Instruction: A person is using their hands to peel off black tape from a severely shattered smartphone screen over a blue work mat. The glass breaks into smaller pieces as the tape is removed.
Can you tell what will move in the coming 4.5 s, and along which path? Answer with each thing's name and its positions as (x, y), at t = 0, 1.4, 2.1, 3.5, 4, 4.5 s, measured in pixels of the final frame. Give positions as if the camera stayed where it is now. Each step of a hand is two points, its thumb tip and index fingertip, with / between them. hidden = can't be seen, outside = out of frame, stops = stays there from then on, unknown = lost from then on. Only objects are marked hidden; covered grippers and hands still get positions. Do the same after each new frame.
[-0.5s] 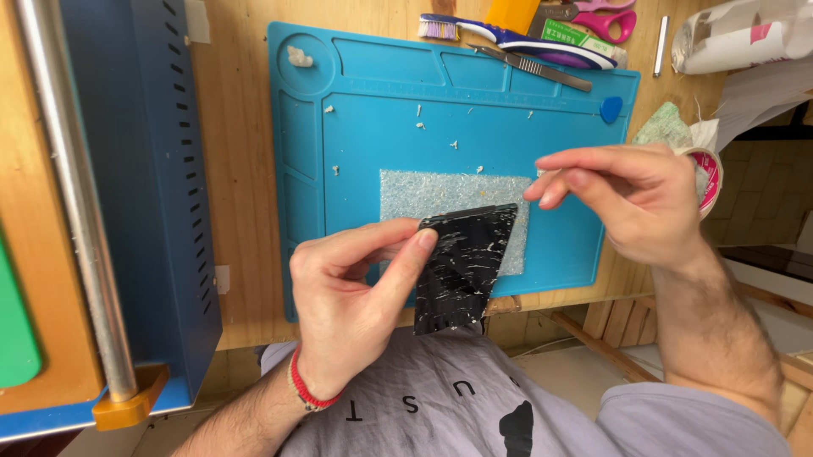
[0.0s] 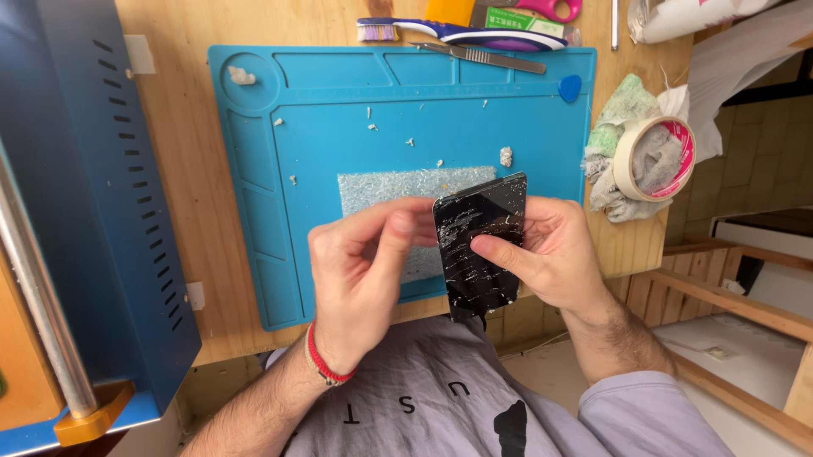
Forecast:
left hand: (429, 224)/(438, 214) (464, 208)/(430, 229) (446, 248)/(458, 217) (477, 215)/(385, 109) (453, 226)/(401, 115) (454, 274)/(414, 133)
right hand: (475, 250)/(471, 227) (471, 230)/(471, 210) (471, 230)/(472, 215) (468, 246)/(465, 224) (470, 240)/(464, 218) (481, 234)/(480, 221)

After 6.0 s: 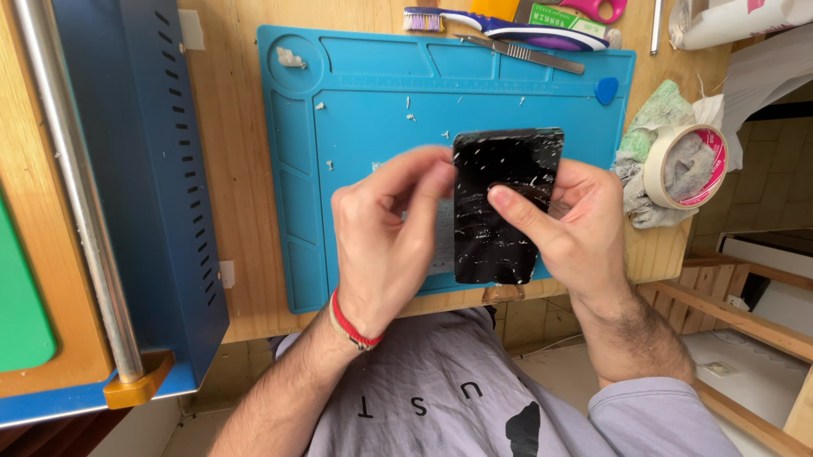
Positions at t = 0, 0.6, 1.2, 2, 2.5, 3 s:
shattered black smartphone screen: (503, 206) (510, 182) (500, 190) (512, 154) (538, 147) (491, 197)
left hand: (446, 175)/(448, 161) (452, 205)/(449, 197) (512, 252)/(454, 160) (489, 215)/(464, 142) (484, 205)/(464, 155) (423, 288)/(405, 266)
right hand: (498, 197)/(498, 179) (511, 169)/(512, 162) (503, 175)/(500, 158) (513, 150)/(511, 138) (537, 140)/(536, 128) (475, 218)/(473, 190)

